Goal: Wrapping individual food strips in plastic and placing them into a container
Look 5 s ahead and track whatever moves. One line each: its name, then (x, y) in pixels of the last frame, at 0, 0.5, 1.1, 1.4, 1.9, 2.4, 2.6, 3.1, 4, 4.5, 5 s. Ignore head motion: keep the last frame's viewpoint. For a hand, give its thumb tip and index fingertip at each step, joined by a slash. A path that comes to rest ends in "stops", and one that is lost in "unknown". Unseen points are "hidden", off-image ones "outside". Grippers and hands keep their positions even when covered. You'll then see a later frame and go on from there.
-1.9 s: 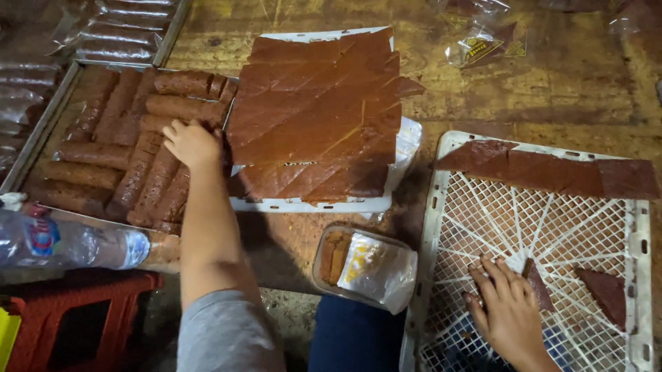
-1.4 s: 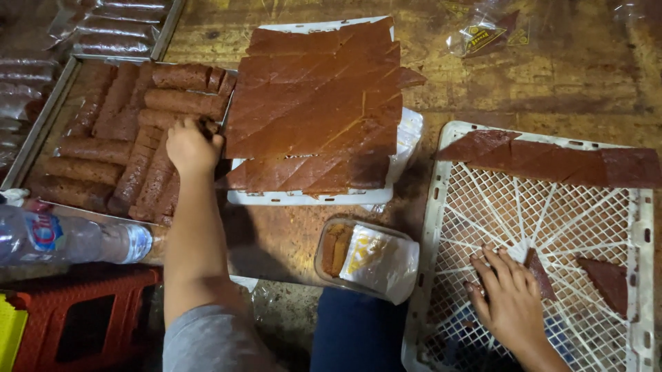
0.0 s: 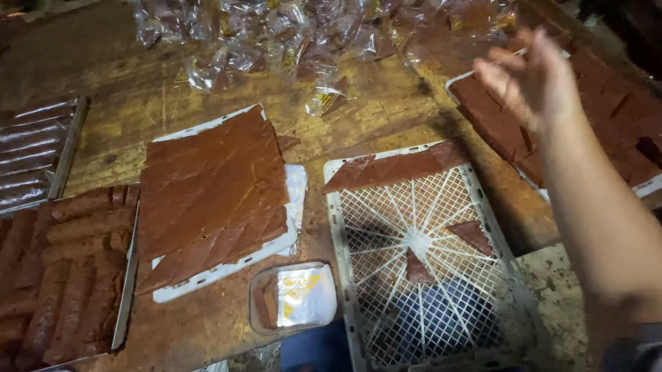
large brown cake triangle: (471, 236) (467, 231) (438, 227) (357, 286) (344, 130) hidden hidden hidden hidden hidden hidden
small brown cake triangle: (417, 269) (417, 269) (417, 269) (417, 269) (417, 269) (364, 280) (359, 268) hidden hidden hidden hidden
brown cake wedge: hidden hidden hidden hidden hidden hidden hidden (345, 180) (373, 263) (355, 279) (416, 281)
right hand: (523, 53)/(509, 51) (467, 248)/(463, 223) (451, 241)/(454, 223) (383, 298)/(370, 289) (414, 253)/(404, 248) (382, 285)/(362, 260) (379, 265)/(362, 271) (347, 163)/(345, 141) (387, 275)/(377, 260) (387, 289)/(382, 270) (413, 272)/(401, 246)

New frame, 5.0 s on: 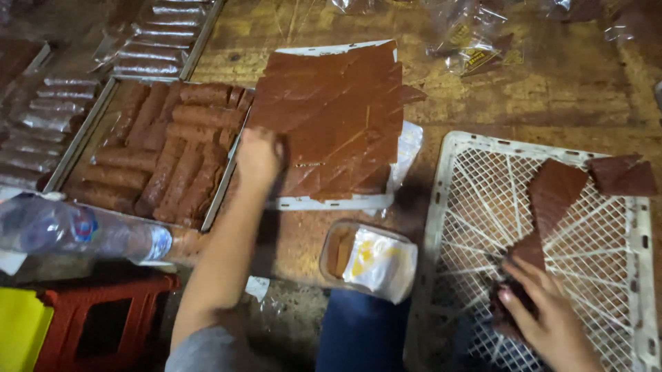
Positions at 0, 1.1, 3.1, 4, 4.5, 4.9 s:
brown cake triangle: (529, 250) (529, 250) (492, 276) (440, 287) hidden hidden
brown cake triangle: hidden hidden (489, 318) (489, 318) (489, 318) (502, 332)
left hand: (274, 144)/(273, 141) (231, 126)/(226, 123) (388, 321)/(367, 323) (423, 292)/(445, 260) (403, 292)/(391, 292) (389, 266)/(390, 258)
right hand: (509, 295)/(506, 261) (512, 308)/(512, 292) (491, 300)/(499, 256) (457, 307)/(432, 281) (510, 298)/(496, 264) (506, 341)/(508, 331)

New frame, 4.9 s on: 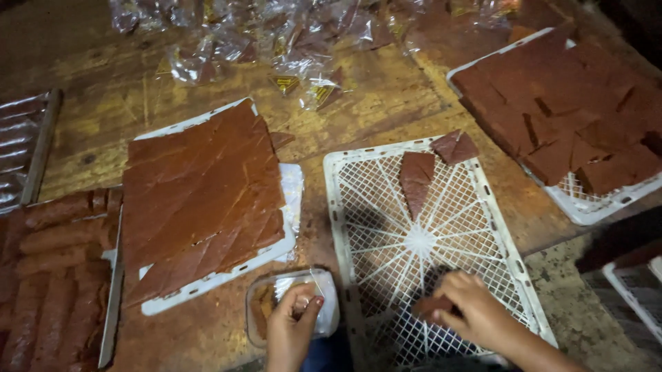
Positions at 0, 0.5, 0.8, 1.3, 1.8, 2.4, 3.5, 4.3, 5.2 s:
square brown cake piece: (454, 148) (454, 148) (454, 148) (454, 148) (454, 148) (454, 148) (454, 148) hidden (428, 229)
tapered brown cake strip: (416, 181) (416, 181) (416, 181) (416, 181) (416, 181) (416, 181) (412, 180) (365, 238) (366, 239)
brown cake triangle: (430, 308) (380, 302) (420, 288) hidden hidden hidden hidden hidden hidden
brown cake triangle: (450, 309) (450, 309) (450, 311) (450, 313) (408, 321) hidden hidden hidden hidden
clear plastic wrapper: (308, 289) (334, 263) (419, 290) hidden hidden hidden hidden hidden hidden
left hand: (318, 299)/(317, 291) (355, 311)/(371, 261) (359, 310)/(365, 297) (313, 324)/(316, 324) (348, 337)/(361, 293) (294, 290)/(298, 270) (96, 253)/(80, 239) (312, 333)/(324, 332) (324, 333)/(344, 309)
right hand: (436, 314)/(434, 305) (393, 311)/(362, 294) (411, 283)/(397, 286) (454, 345)/(428, 315) (431, 328)/(415, 312) (426, 228)/(429, 189) (393, 235)/(405, 206) (395, 231)/(393, 214) (425, 242)/(430, 214)

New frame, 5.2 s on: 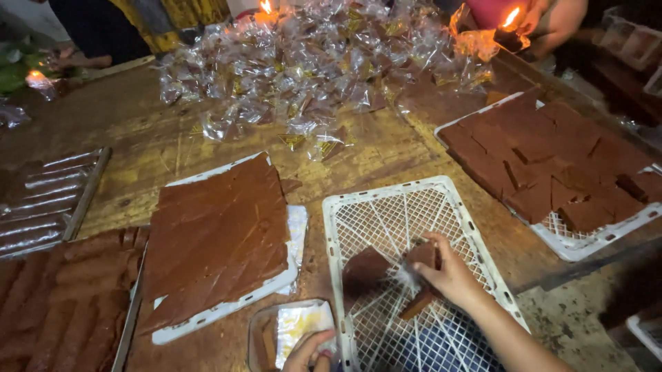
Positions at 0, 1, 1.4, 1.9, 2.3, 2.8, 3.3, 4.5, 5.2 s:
brown cake triangle: (418, 303) (418, 303) (429, 307) (427, 313) (378, 283) (352, 300) (311, 136) hidden hidden
clear plastic wrapper: hidden hidden hidden hidden hidden hidden (294, 316) (355, 306) hidden
left hand: (322, 355)/(341, 331) (328, 340)/(317, 334) (308, 334)/(305, 343) (306, 337)/(307, 326) (317, 333)/(328, 304) (357, 313)/(348, 273) (326, 327)/(322, 316) (367, 357)/(381, 317) (326, 342)/(332, 332)
right hand: (416, 267)/(420, 241) (424, 299)/(398, 278) (449, 322)/(428, 291) (430, 322)/(425, 311) (388, 298)/(374, 280) (372, 335)/(357, 312) (392, 222)/(392, 184) (385, 322)/(377, 304) (396, 297)/(385, 283)

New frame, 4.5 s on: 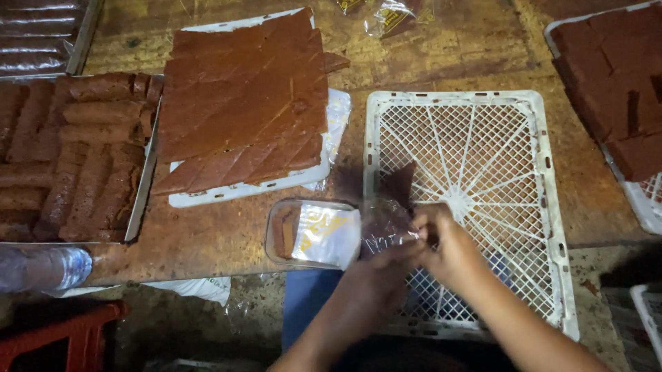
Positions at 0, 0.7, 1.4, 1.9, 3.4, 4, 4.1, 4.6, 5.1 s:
white tray of cut brown cake: (619, 98) (619, 98) (619, 98) (619, 98) (619, 98) (619, 98) (619, 98) outside hidden
tapered brown cake strip: (398, 184) (398, 184) (398, 184) (413, 223) (393, 268) hidden hidden hidden hidden
clear plastic wrapper: hidden (329, 236) (401, 144) hidden hidden hidden hidden hidden hidden
left hand: (389, 283)/(418, 250) (345, 255)/(353, 248) (354, 257)/(355, 243) (337, 257)/(348, 246) (363, 281)/(388, 245) (348, 277)/(361, 260) (337, 277)/(349, 261) (324, 316)/(331, 299) (352, 334)/(341, 297)
right hand: (413, 251)/(409, 231) (432, 229)/(422, 211) (428, 187)/(406, 159) (406, 241)/(406, 218) (416, 280)/(399, 264) (634, 189)/outside outside outside unknown

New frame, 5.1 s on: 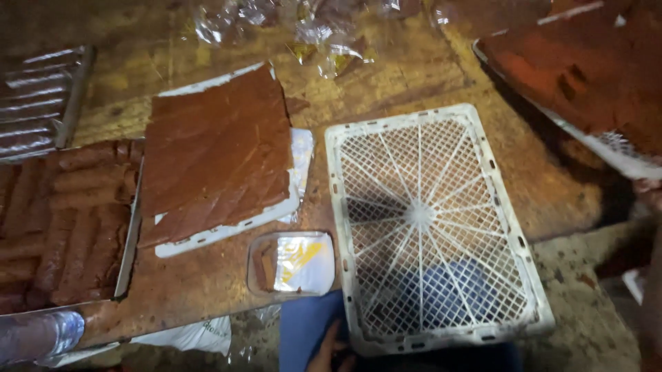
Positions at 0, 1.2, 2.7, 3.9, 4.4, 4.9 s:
white tray of cut brown cake: hidden (438, 208) (417, 203) stops
left hand: (352, 359)/(337, 322) (368, 349)/(348, 303) (306, 332)/(293, 348) (338, 273)/(339, 253) (327, 266)/(336, 244) (349, 273)/(355, 258)

